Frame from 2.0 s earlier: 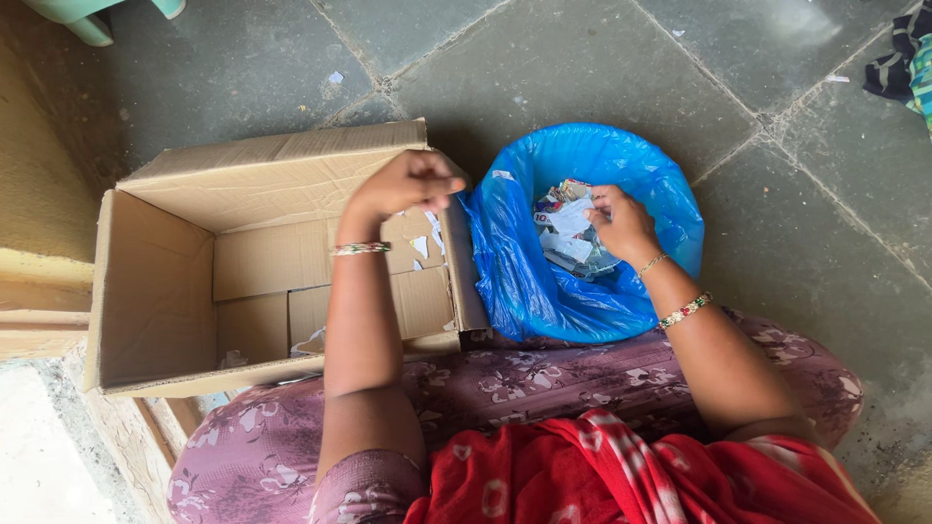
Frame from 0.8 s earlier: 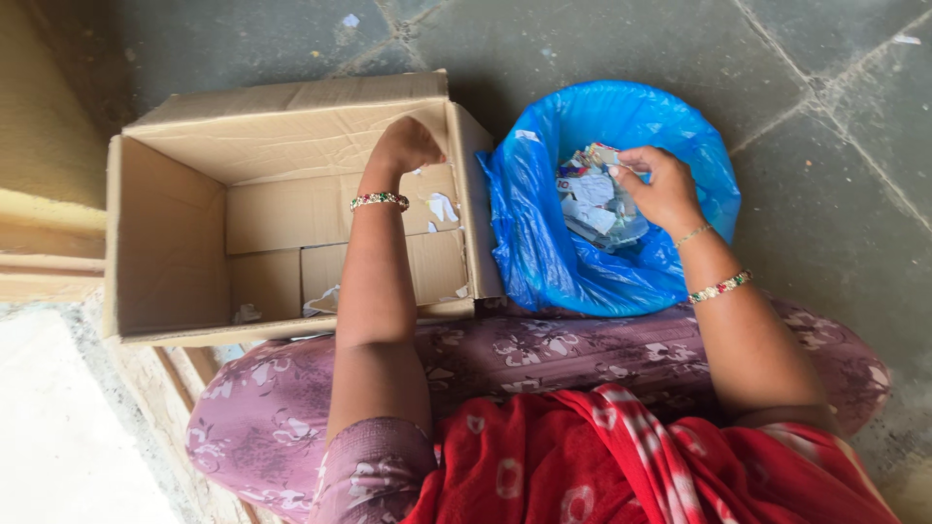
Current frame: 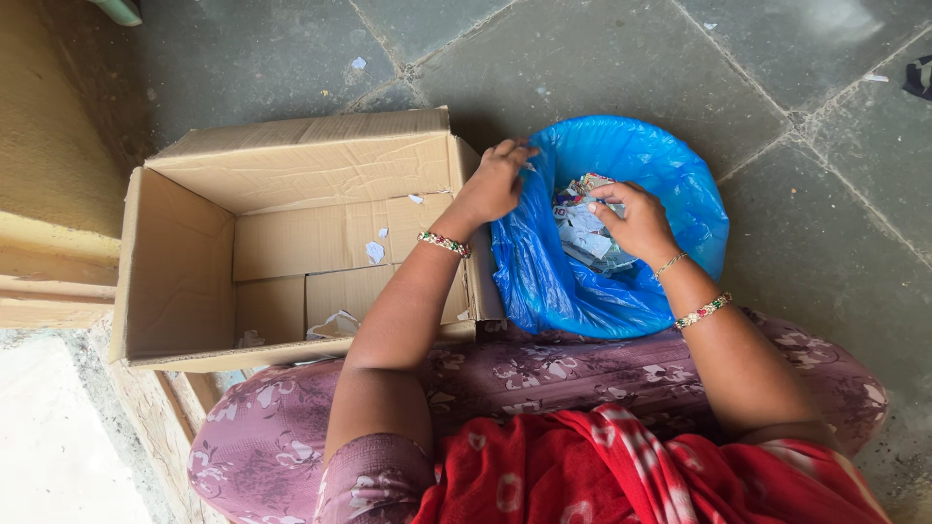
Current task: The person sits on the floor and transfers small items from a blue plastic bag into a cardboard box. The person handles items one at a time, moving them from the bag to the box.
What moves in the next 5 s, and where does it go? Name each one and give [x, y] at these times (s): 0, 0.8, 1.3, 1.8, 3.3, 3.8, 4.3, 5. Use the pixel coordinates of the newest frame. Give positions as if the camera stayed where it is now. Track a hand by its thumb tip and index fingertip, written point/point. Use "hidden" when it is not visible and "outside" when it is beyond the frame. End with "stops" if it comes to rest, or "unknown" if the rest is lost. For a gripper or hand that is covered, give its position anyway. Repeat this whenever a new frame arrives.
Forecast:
angular white paper scrap: [443, 236] [443, 236] [443, 236] [443, 236] hidden hidden [476, 152] [567, 184]
left hand: [516, 180]/[538, 150] [546, 203]/[567, 184] [461, 170]/[460, 171] [439, 232]/[440, 229] [450, 230]/[441, 228] [456, 171]/[454, 168] [460, 154]/[467, 156] [505, 180]/[517, 182]
right hand: [591, 207]/[595, 194] [593, 210]/[595, 197] [601, 211]/[597, 200] [600, 210]/[600, 194] [596, 217]/[592, 202] [598, 212]/[596, 198] [600, 212]/[598, 195] [597, 210]/[576, 194]

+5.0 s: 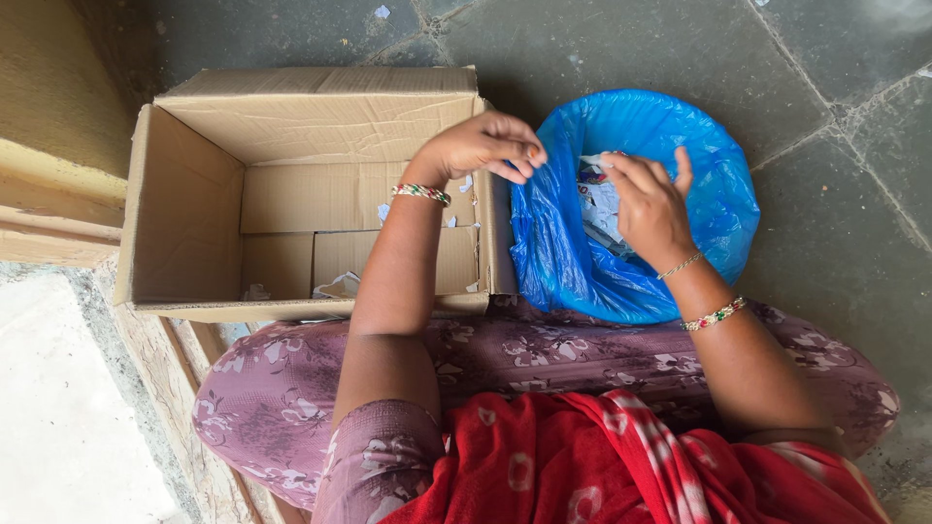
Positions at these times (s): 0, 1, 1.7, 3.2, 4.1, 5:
white paper strip: [466, 183] hidden hidden hidden [591, 186] [597, 155]
left hand: [530, 150]/[541, 154] [467, 194]/[469, 178] [460, 201]/[466, 196] [442, 155]/[434, 145] [581, 192]/[596, 173] [576, 154]/[577, 137]
right hand: [622, 189]/[601, 170] [633, 193]/[616, 185] [629, 193]/[615, 185] [621, 196]/[610, 189] [601, 195]/[605, 169] [621, 178]/[617, 168]

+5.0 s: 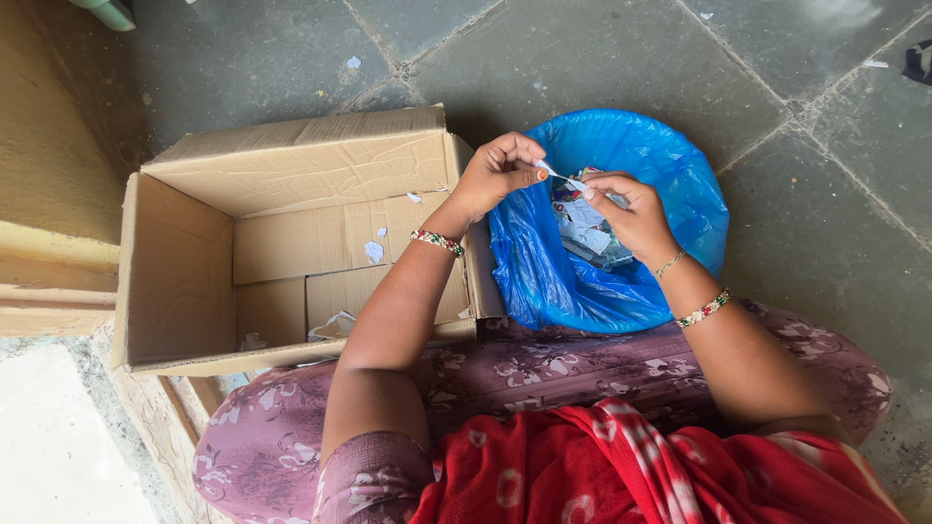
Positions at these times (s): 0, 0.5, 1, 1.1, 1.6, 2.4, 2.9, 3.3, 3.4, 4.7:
rounded white paper scrap: [374, 252] [374, 252] [374, 252] [374, 252] hidden hidden [400, 232] [458, 186] [452, 177] [547, 205]
white paper strip: [561, 176] [572, 180] hidden hidden hidden [577, 212] [577, 212] [577, 212] [577, 212] hidden
left hand: [542, 176]/[541, 160] [543, 180]/[547, 179] [528, 164]/[536, 154] [510, 150]/[519, 142] [420, 210]/[411, 200] [406, 270]/[393, 255] [390, 219]/[383, 219] [444, 166]/[443, 155] [438, 158]/[434, 148] [536, 191]/[540, 177]
right hand: [588, 195]/[583, 186] [595, 186]/[590, 186] [604, 204]/[603, 199] [606, 205]/[607, 198] [577, 219]/[584, 206] [577, 287]/[569, 271] [573, 290]/[571, 275] [578, 286]/[580, 275] [581, 286]/[581, 273] [567, 212]/[567, 195]

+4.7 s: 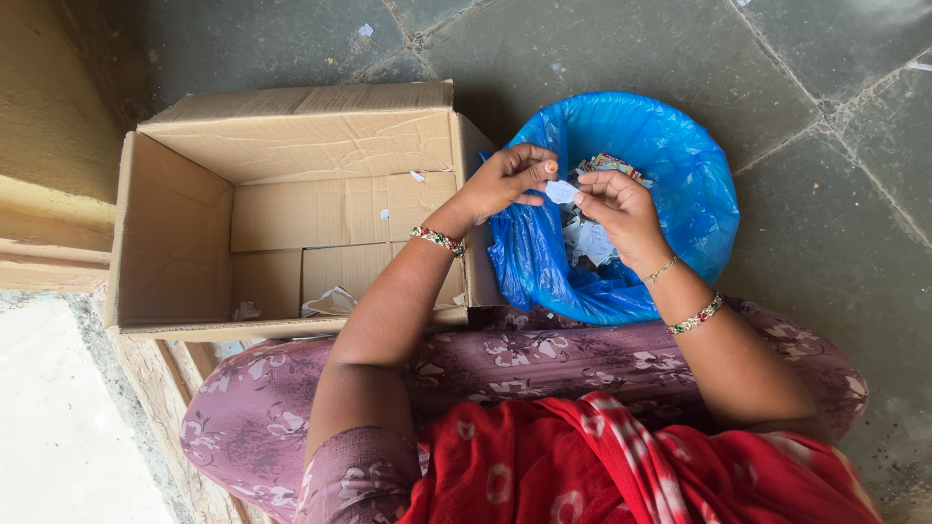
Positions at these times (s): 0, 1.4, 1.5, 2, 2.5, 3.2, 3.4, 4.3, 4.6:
blue plastic bag: [612, 211] [601, 202] [601, 201] [613, 173] [617, 188] [605, 198] [610, 202] [634, 168] [622, 192]
rounded white paper scrap: [561, 191] [601, 241] [601, 241] [601, 241] hidden hidden hidden hidden hidden
pile of wrappers and paper scraps: [597, 221] [597, 221] [597, 221] [597, 221] [597, 221] [597, 221] [597, 221] [601, 202] [602, 195]
left hand: [549, 175]/[554, 162] [529, 229]/[498, 186] [537, 234]/[507, 179] [533, 227]/[510, 210] [578, 255]/[576, 271] [592, 302]/[597, 249] [590, 312]/[596, 276] [585, 306]/[587, 288] [575, 262]/[550, 179]
right hand: [580, 200]/[580, 182] [670, 185]/[725, 143] [684, 183]/[719, 158] [711, 171]/[734, 150] [702, 174]/[720, 151] [675, 206]/[709, 209] [619, 295]/[655, 287] [731, 89]/[747, 72] [609, 259]/[593, 252]

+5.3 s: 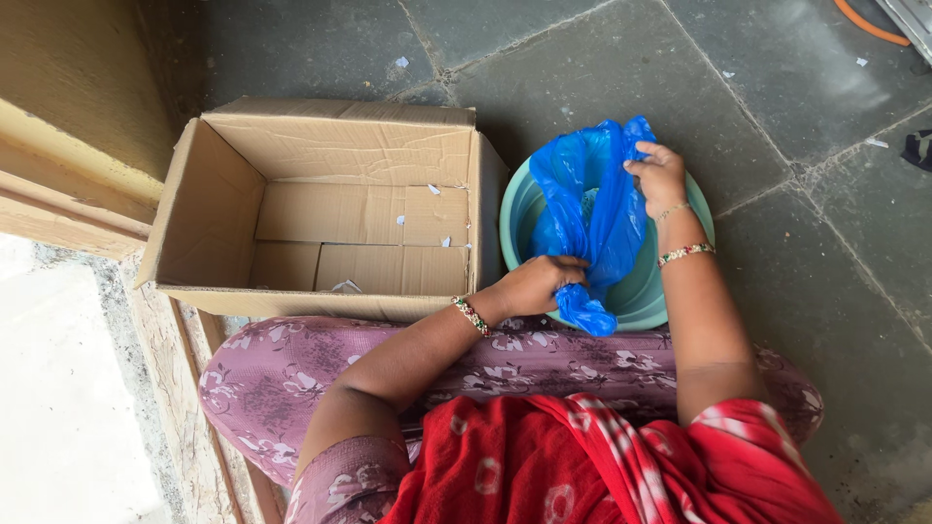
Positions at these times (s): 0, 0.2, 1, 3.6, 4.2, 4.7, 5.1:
blue plastic bag: [591, 215] [592, 218] [444, 157] [549, 120] [597, 209] [600, 219] [605, 204]
left hand: [570, 300]/[585, 286] [578, 275]/[578, 220] [348, 176]/[324, 172] [167, 180]/[126, 180] [317, 155]/[275, 141] [521, 184]/[488, 141] [462, 202]/[494, 144]
right hand: [622, 160]/[633, 139] [604, 177]/[599, 156] [699, 214]/[703, 209] [782, 53]/[765, 37] [671, 204]/[671, 200] [684, 96]/[701, 83] [717, 188]/[727, 139]

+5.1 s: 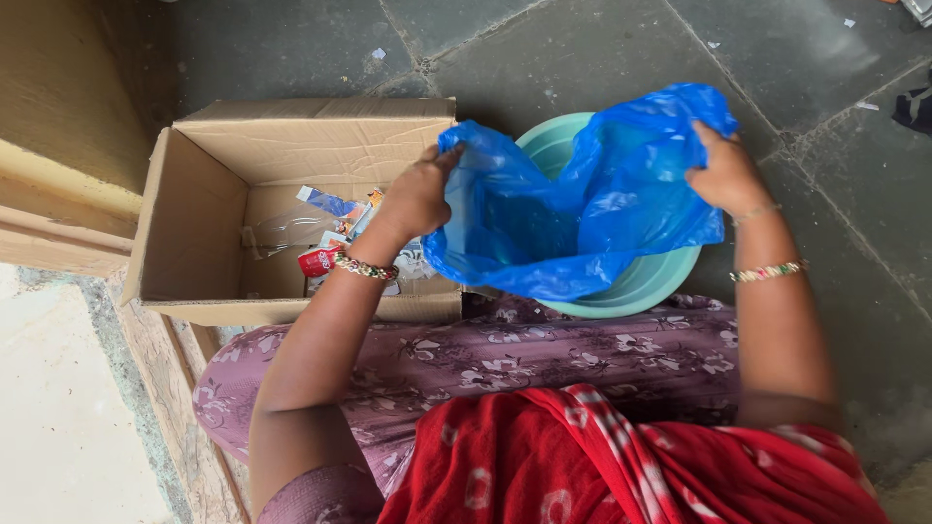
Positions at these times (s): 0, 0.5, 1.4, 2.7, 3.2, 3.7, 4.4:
blue plastic bag: [575, 199] [595, 231] [603, 204] [580, 188] [574, 187] [570, 211] [564, 222]
left hand: [430, 205]/[458, 143] [502, 150]/[571, 104] [463, 158]/[471, 146] [506, 113]/[488, 146] [512, 213]/[490, 169] [530, 303]/[522, 286] [496, 329]/[506, 318]
right hand: [691, 173]/[699, 122] [687, 241]/[705, 195] [719, 198]/[747, 165] [658, 163]/[652, 154] [690, 199]/[690, 204] [583, 314]/[591, 298] [621, 332]/[632, 307]

